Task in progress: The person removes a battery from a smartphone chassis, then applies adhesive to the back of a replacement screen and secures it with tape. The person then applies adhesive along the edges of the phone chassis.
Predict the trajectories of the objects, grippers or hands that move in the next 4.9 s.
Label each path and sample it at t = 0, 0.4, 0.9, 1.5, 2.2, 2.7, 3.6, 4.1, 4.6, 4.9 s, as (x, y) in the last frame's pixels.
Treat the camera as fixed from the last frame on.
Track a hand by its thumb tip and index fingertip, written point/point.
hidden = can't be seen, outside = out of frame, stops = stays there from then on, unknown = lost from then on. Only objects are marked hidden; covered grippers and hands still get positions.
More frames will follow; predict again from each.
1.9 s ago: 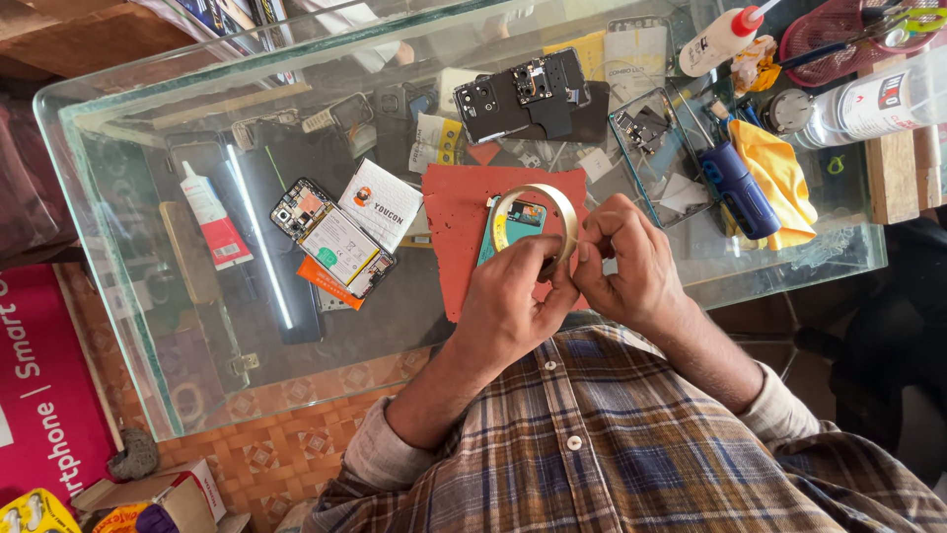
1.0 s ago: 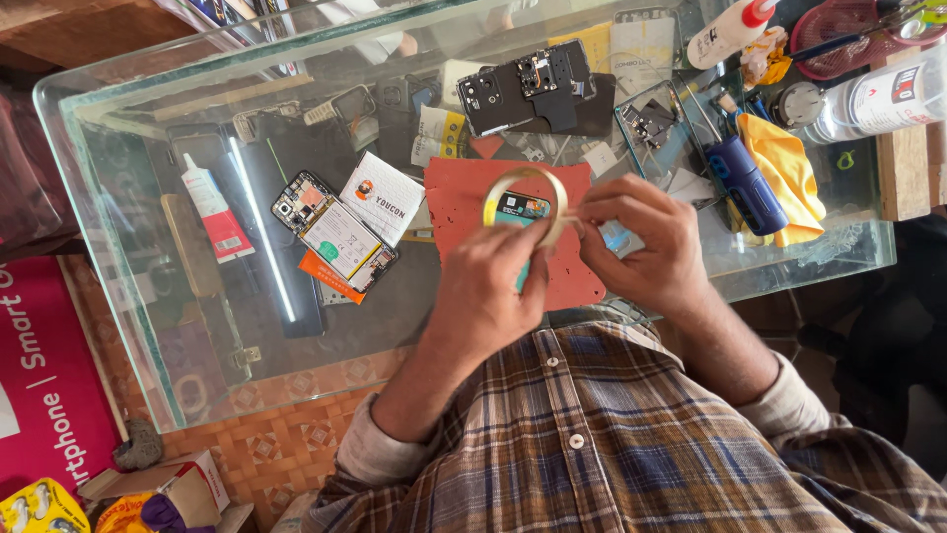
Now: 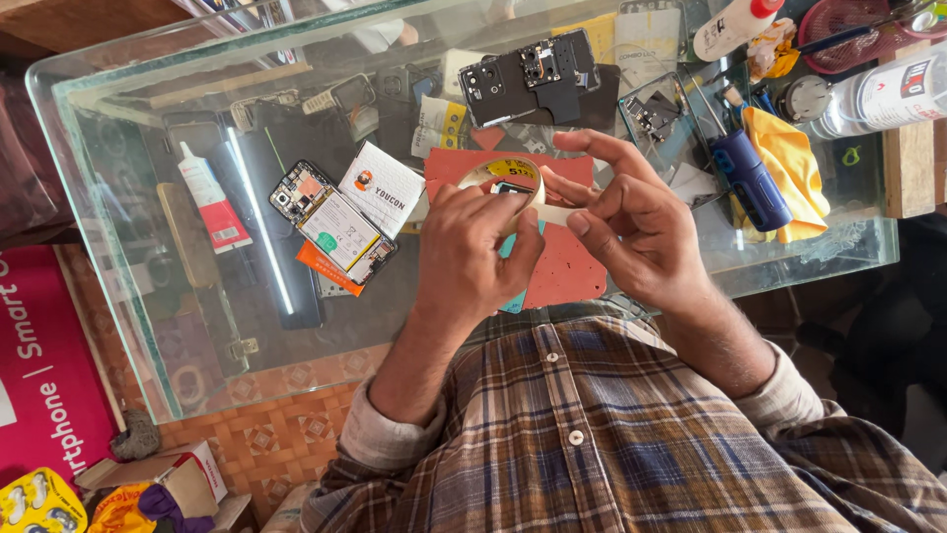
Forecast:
roll of cream tape: (500, 190) (501, 194) (459, 180) (383, 409) (419, 274) (410, 275) stops
short strip of cream tape: (559, 216) (561, 200) (615, 191) (623, 171) (589, 167) (545, 221) (538, 257) (546, 248) (562, 196) (543, 192)
left hand: (534, 214)/(532, 204) (526, 196)/(518, 207) (464, 172)/(462, 206) (380, 422)/(387, 409) (450, 291)/(435, 264) (440, 392)/(439, 385) (530, 255)/(529, 235) (547, 251)/(536, 229) (514, 242)/(458, 198) (540, 264)/(480, 202)
right hand: (577, 216)/(592, 228) (581, 198)/(600, 211) (624, 196)/(626, 202) (639, 213)/(638, 167) (651, 209)/(601, 178) (594, 250)/(564, 214) (590, 250)/(587, 203) (569, 245)/(568, 244) (569, 207)/(569, 205) (550, 204)/(557, 198)

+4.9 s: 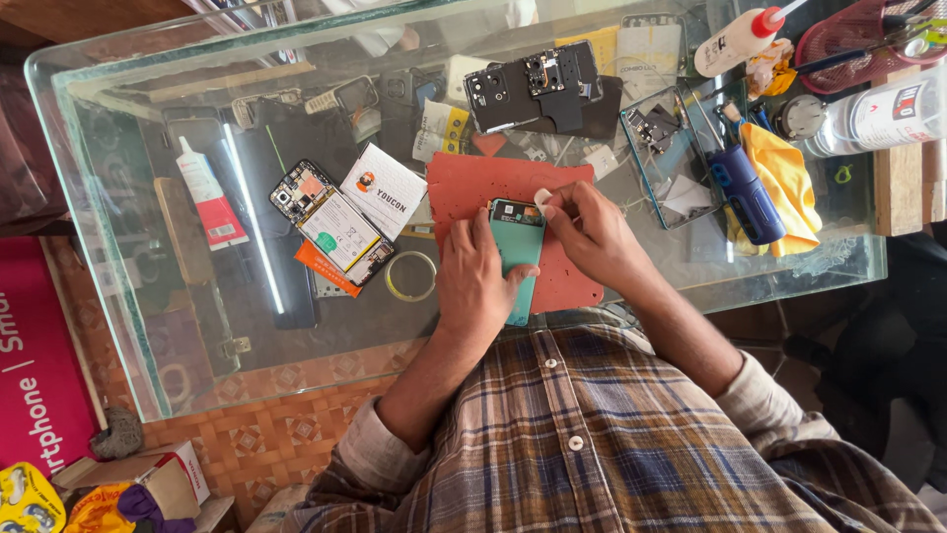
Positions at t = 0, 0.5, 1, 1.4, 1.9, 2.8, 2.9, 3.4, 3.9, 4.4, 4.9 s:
teal-backed replacement screen: (516, 256) (512, 270) (511, 279) (510, 288) (514, 291) (568, 318) (569, 322) stops
short strip of cream tape: (543, 198) (554, 199) (543, 209) (530, 222) (530, 215) (596, 229) (596, 228) (591, 240) stops
left hand: (538, 270)/(480, 206) (522, 251)/(501, 205) (519, 246)/(494, 217) (516, 248)/(493, 225) (518, 254)/(498, 231) (578, 246)/(591, 214) (576, 248)/(589, 218) (568, 246)/(565, 241) stops
right hand: (550, 210)/(557, 204) (559, 211)/(563, 206) (550, 222)/(558, 218) (539, 234)/(548, 227) (538, 226)/(549, 224) (621, 219)/(633, 228) (620, 219)/(632, 225) (622, 238)/(626, 237) (624, 248)/(627, 249) (622, 243)/(622, 238) (619, 247)/(623, 239)

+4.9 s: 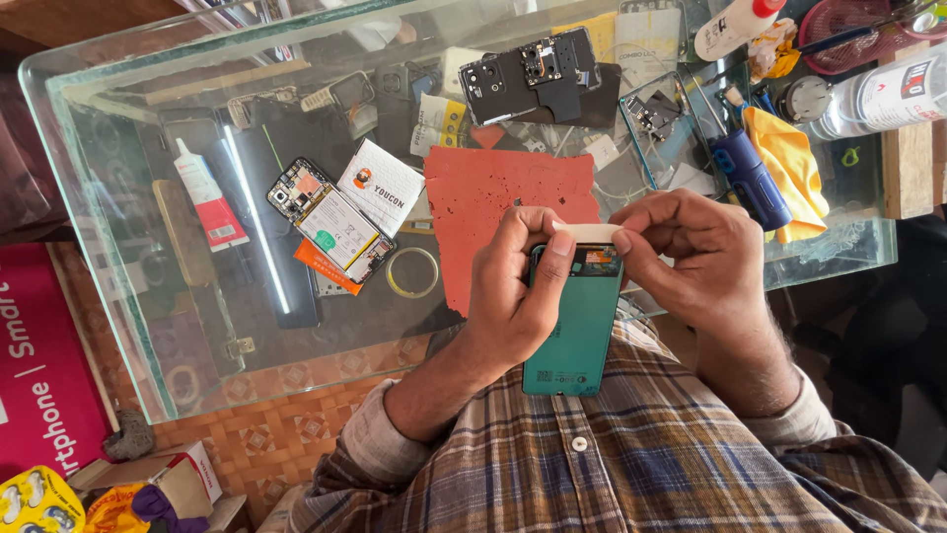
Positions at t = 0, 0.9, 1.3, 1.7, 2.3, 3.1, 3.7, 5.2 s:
short strip of cream tape: (590, 232) (591, 237) (588, 238) (585, 240) (587, 240) (588, 242) (590, 244) (590, 259)
left hand: (565, 240)/(560, 236) (564, 242)/(563, 238) (562, 242)/(559, 239) (556, 246)/(560, 238) (563, 251)/(558, 238) (567, 253)/(560, 244) (569, 252)/(561, 244) (572, 258)/(569, 250)
right hand: (621, 237)/(625, 229) (620, 241)/(621, 235) (619, 244)/(618, 235) (618, 251)/(619, 240) (616, 251)/(619, 238) (621, 252)/(615, 241) (623, 248)/(622, 240) (610, 271)/(612, 261)

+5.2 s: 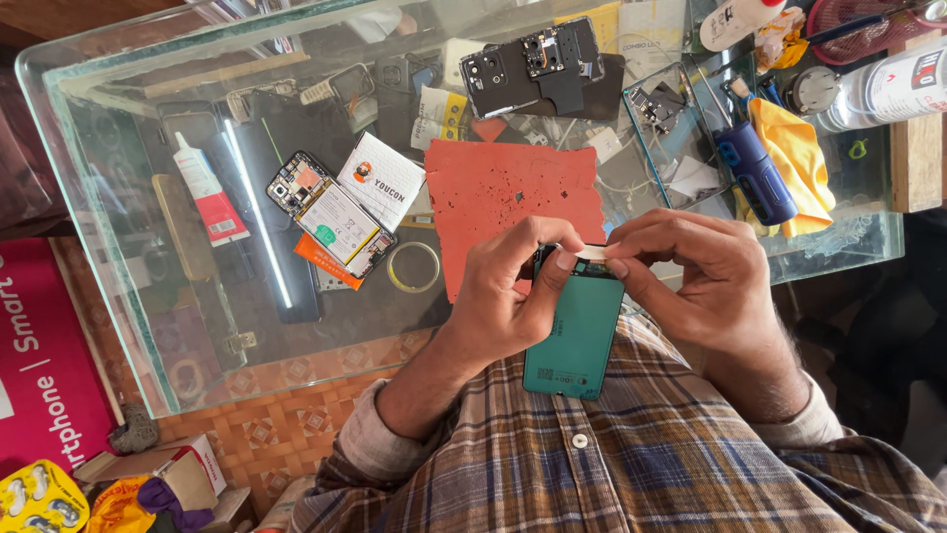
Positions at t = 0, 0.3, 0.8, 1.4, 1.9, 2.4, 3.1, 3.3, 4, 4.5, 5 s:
teal-backed replacement screen: (574, 323) (574, 323) (573, 325) (573, 330) (574, 336) (576, 341) (589, 305) (592, 302) (598, 306) (593, 318) (593, 323)
short strip of cream tape: (592, 253) (595, 258) (595, 263) (593, 272) (594, 279) (598, 287) (595, 287) (604, 298) (603, 305) (599, 316) (598, 322)
left hand: (574, 252)/(571, 244) (574, 263)/(570, 254) (569, 268)/(569, 263) (554, 281)/(566, 269) (593, 279)/(593, 262) (590, 282)/(586, 277) (575, 297)/(577, 275) (578, 306)/(582, 287) (578, 318)/(580, 300) (607, 334)/(590, 304) (595, 325)/(588, 305)
right hand: (613, 265)/(615, 255) (618, 270)/(619, 257) (614, 275)/(618, 262) (615, 276)/(623, 268) (622, 287)/(624, 277) (624, 295)/(619, 284) (617, 317)/(631, 239) (597, 323)/(607, 269) (612, 308)/(608, 292) (615, 316)/(609, 296) (642, 308)/(626, 290)

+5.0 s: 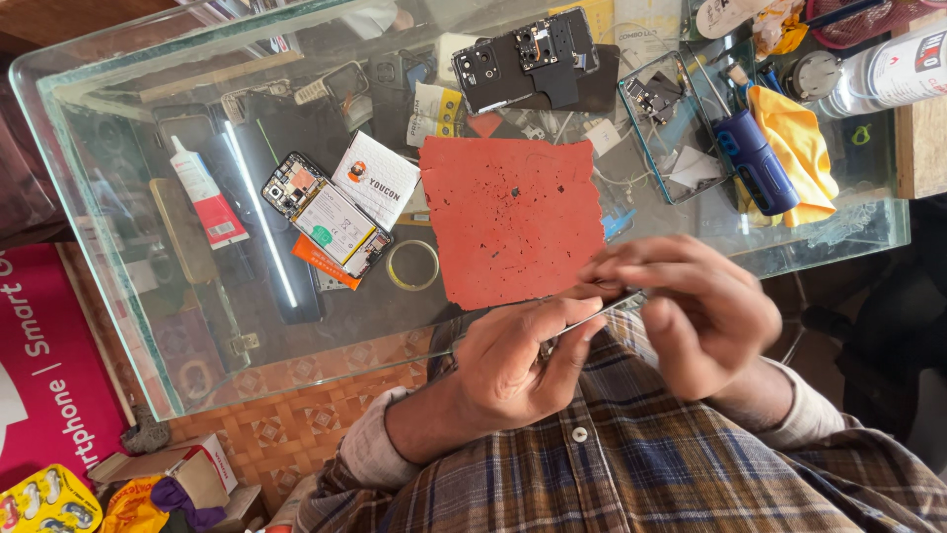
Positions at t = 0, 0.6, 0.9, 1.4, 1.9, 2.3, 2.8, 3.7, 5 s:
teal-backed replacement screen: (592, 317) (551, 287) (546, 285) (582, 308) (576, 315) (576, 311) (580, 300) (578, 309) (573, 326)
short strip of cream tape: (596, 315) (596, 302) (596, 296) (595, 286) (591, 272) (588, 271) (590, 279) (589, 289) (575, 328)
left hand: (593, 319)/(586, 299) (597, 318)/(589, 304) (593, 312)/(591, 299) (575, 294)/(583, 274) (569, 277)/(588, 259) (565, 274)/(584, 258) (580, 295)/(588, 264) (576, 304)/(585, 275) (570, 325)/(581, 298)
right hand: (642, 301)/(625, 283) (625, 305)/(633, 295) (629, 302)/(632, 291) (606, 292)/(611, 257) (590, 278)/(607, 254) (596, 277)/(600, 257) (593, 291)/(609, 265) (590, 305)/(605, 276) (590, 316)/(588, 321)

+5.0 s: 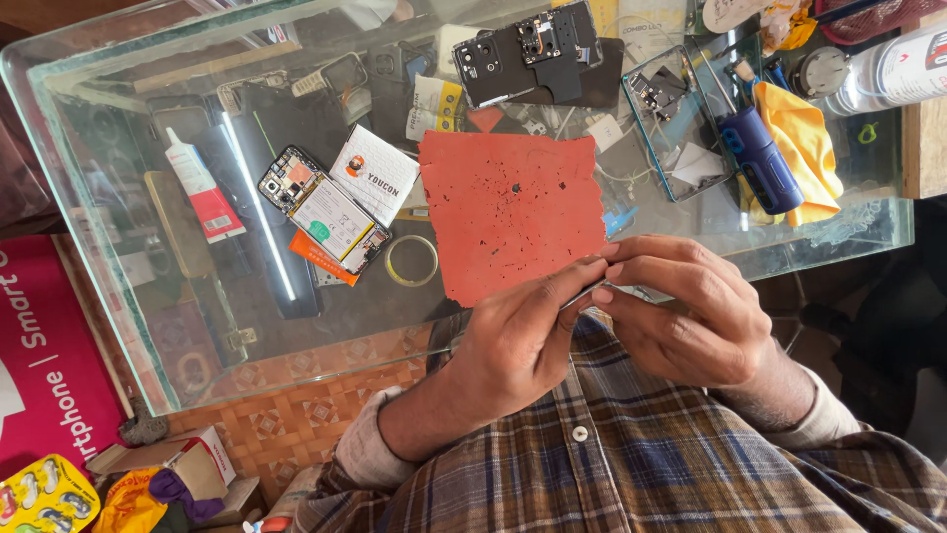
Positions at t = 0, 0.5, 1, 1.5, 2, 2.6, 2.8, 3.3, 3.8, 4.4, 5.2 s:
teal-backed replacement screen: (583, 296) (604, 279) (593, 287) (599, 292) (600, 296) (568, 307) (566, 305) (576, 309) (569, 317) (569, 307) (546, 275)
short strip of cream tape: (586, 298) (592, 292) (598, 287) (604, 289) (606, 293) (591, 285) (593, 284) (586, 298) (581, 296) (583, 300) (559, 228)
left hand: (578, 296)/(595, 258) (579, 298)/(593, 256) (582, 303)/(601, 259) (583, 315)/(603, 272) (586, 318)/(604, 281) (564, 329)/(588, 269) (571, 310)/(585, 274) (567, 306)/(573, 288) (559, 306)/(562, 286) (581, 311)/(570, 294) (533, 231)/(541, 241)
right hand: (604, 284)/(604, 287) (603, 287)/(597, 291) (611, 293)/(616, 275) (589, 303)/(592, 276) (603, 302)/(595, 279) (569, 305)/(580, 265) (567, 303)/(574, 266) (594, 300)/(607, 284) (609, 297)/(604, 282) (604, 291)/(604, 284) (572, 230)/(570, 217)

